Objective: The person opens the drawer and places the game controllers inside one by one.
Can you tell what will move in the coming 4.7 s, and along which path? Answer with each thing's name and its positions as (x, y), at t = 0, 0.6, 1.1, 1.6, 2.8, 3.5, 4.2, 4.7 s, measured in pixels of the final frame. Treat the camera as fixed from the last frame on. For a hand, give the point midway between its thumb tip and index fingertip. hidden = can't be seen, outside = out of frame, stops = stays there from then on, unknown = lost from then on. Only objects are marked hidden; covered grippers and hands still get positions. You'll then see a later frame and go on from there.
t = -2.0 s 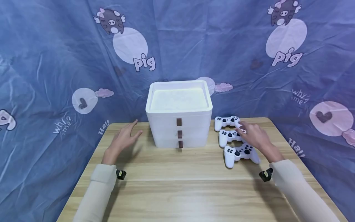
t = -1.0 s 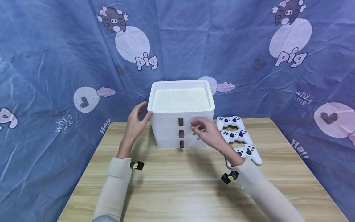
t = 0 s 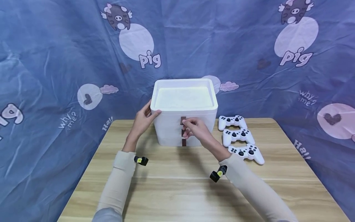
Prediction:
white plastic drawer with brown pull tab: (184, 118) (184, 119) (184, 121) (184, 125) (184, 136) stops
right hand: (185, 124) (184, 121) (184, 123) (184, 130) (185, 152) (187, 154) (223, 131) (234, 123)

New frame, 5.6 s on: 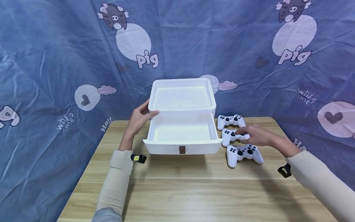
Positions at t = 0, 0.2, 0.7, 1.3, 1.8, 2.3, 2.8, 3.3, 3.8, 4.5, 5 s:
white game controller: (245, 153) (245, 153) (245, 152) (244, 153) (245, 152) (248, 137) (248, 123) (244, 113) (231, 107) (209, 108) (191, 113)
right hand: (242, 140) (243, 146) (245, 154) (244, 155) (245, 155) (248, 141) (248, 127) (243, 116) (230, 109) (208, 111) (194, 117)

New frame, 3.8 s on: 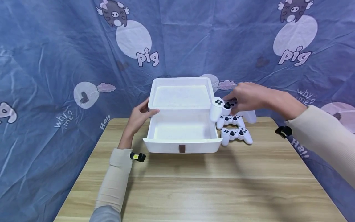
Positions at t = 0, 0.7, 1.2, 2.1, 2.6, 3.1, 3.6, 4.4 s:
white game controller: (232, 107) (210, 108) (192, 112) (187, 123) stops
right hand: (231, 109) (209, 110) (195, 116) (187, 127) (186, 130) (184, 128) (189, 120) (195, 132)

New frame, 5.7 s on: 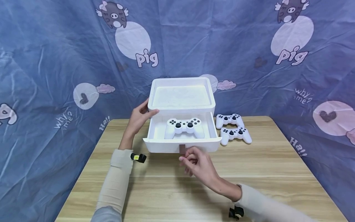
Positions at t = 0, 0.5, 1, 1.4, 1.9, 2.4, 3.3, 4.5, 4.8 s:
white plastic drawer with brown pull tab: (182, 136) (182, 136) (182, 134) (182, 129) (181, 123) (181, 118) stops
right hand: (185, 161) (181, 154) (181, 149) (182, 138) (181, 127) (181, 121) (186, 134) (183, 134) (183, 138)

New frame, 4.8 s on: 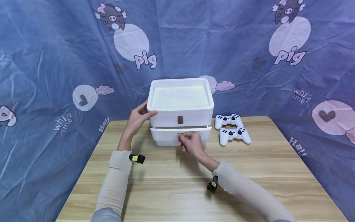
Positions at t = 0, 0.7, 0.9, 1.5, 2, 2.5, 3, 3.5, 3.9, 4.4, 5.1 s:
white plastic drawer with brown pull tab: (181, 134) (181, 141) (181, 143) (180, 147) stops
right hand: (182, 138) (181, 153) (182, 157) (180, 165) (182, 165) (187, 165) (202, 156) (221, 136) (235, 127) (237, 132) (238, 138)

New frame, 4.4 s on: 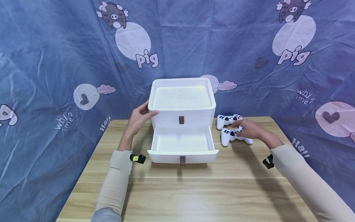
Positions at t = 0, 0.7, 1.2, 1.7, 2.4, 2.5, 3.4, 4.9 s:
white game controller: (237, 134) (239, 138) (239, 138) (240, 138) (243, 132) (243, 131) (238, 126) (205, 128)
right hand: (239, 132) (240, 138) (240, 139) (241, 140) (242, 133) (242, 132) (236, 127) (206, 134)

